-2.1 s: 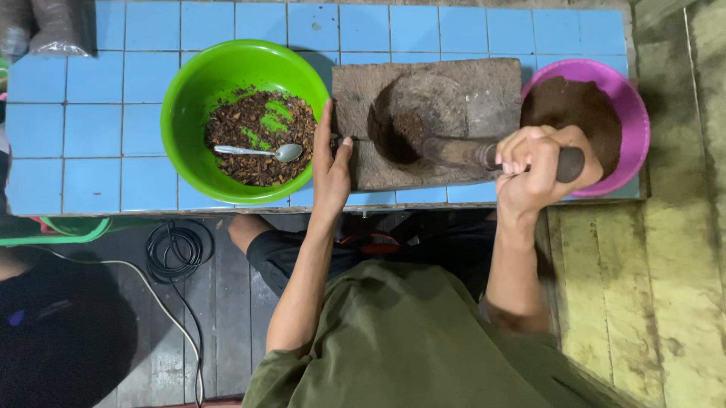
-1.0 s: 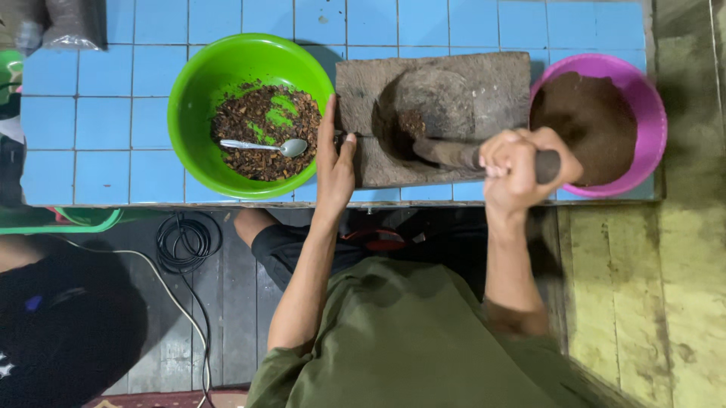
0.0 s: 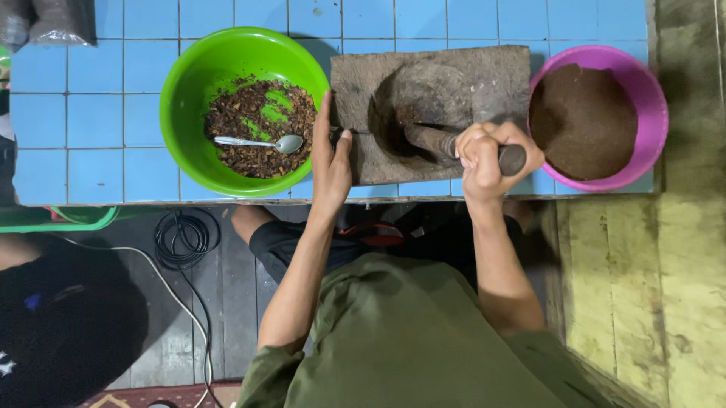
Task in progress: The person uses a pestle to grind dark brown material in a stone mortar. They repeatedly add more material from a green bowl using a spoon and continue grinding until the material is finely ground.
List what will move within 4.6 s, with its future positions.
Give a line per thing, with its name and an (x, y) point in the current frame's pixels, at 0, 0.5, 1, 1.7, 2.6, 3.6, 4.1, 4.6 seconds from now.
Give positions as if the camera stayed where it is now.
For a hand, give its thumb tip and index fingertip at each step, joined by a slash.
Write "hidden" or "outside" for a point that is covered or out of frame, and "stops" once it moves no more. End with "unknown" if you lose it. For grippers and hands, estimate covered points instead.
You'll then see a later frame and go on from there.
dark brown pestle: (456, 146) (456, 152) (485, 157) (458, 145) (468, 161) (446, 160) (456, 152) (464, 148)
right hand: (470, 132)/(479, 161) (473, 146)/(480, 163) (518, 142)/(528, 171) (481, 134)/(484, 164) (490, 154)/(498, 182) (457, 159)/(461, 185) (472, 156)/(480, 180) (490, 148)/(496, 171)

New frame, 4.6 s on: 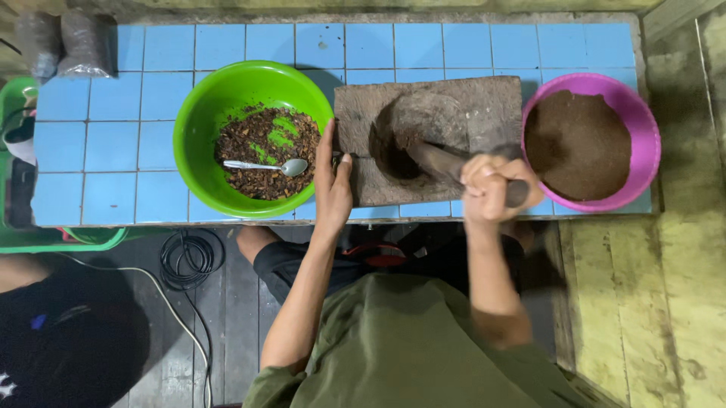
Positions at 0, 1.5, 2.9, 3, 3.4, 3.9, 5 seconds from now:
dark brown pestle: (458, 170) (469, 180) (460, 187) (450, 180) (463, 182) (456, 179) (439, 181)
right hand: (483, 169)/(490, 191) (494, 172)/(503, 197) (481, 181)/(491, 211) (457, 177)/(460, 196) (482, 173)/(487, 199) (477, 174)/(484, 197) (442, 181)/(452, 211)

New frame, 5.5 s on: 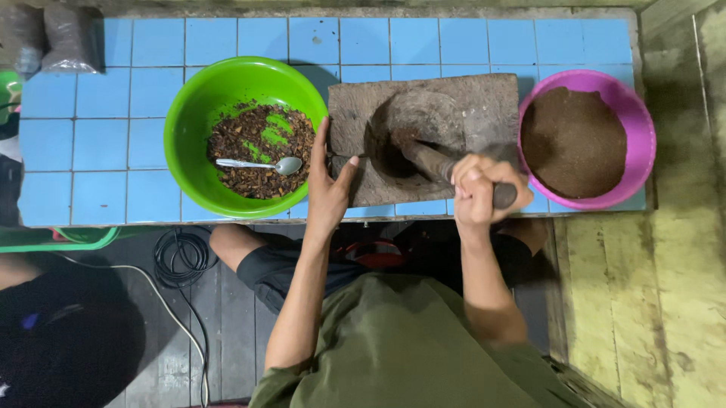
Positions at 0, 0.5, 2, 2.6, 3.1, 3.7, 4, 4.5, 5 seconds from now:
dark brown pestle: (450, 171) (476, 181) (452, 176) (450, 180) (450, 172) (440, 170) (470, 183) (456, 181) (466, 177)
right hand: (466, 171)/(472, 194) (499, 178)/(512, 204) (469, 174)/(473, 197) (461, 177)/(469, 202) (466, 167)/(474, 193) (450, 166)/(457, 194) (496, 176)/(505, 204) (473, 183)/(484, 208) (501, 170)/(506, 193)

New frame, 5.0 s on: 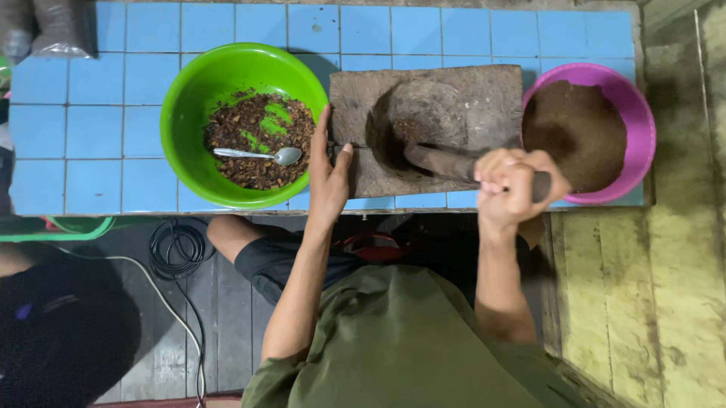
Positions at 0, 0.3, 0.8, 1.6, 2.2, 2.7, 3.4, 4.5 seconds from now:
dark brown pestle: (468, 169) (474, 146) (480, 167) (454, 155) (453, 146) (453, 160) (467, 164) (454, 156)
right hand: (504, 163)/(509, 186) (526, 135)/(525, 159) (522, 154)/(530, 179) (475, 144)/(482, 172) (471, 133)/(477, 162) (470, 146)/(477, 174) (491, 154)/(498, 177) (461, 145)/(469, 171)

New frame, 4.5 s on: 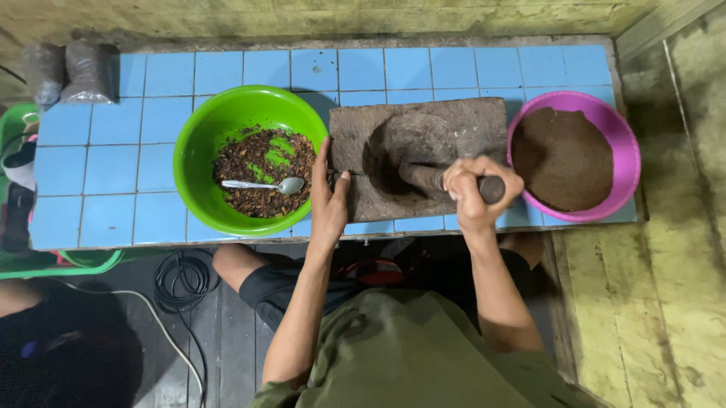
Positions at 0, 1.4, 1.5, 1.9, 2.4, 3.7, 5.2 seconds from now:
dark brown pestle: (444, 180) (461, 188) (447, 180) (452, 172) (447, 187) (445, 175) (449, 203)
right hand: (449, 170)/(458, 193) (502, 182)/(489, 205) (491, 169)/(476, 190) (496, 168)/(487, 186) (472, 170)/(470, 194) (469, 165)/(466, 187) (493, 215)/(485, 230)

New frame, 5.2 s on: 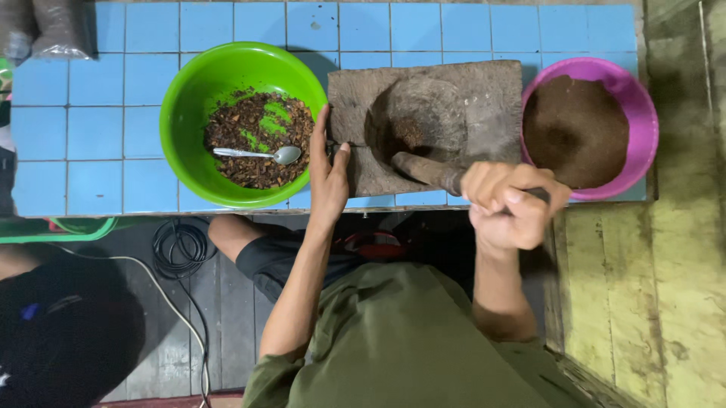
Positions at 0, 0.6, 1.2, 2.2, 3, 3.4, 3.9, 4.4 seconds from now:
dark brown pestle: (458, 181) (435, 182) (460, 183) (462, 178) (449, 166) (470, 167) (455, 163) (433, 172)
right hand: (506, 196)/(495, 211) (459, 206)/(455, 222) (494, 191)/(490, 211) (497, 186)/(488, 204) (477, 171)/(467, 187) (519, 167)/(508, 186) (487, 164)/(480, 185) (440, 187)/(441, 203)

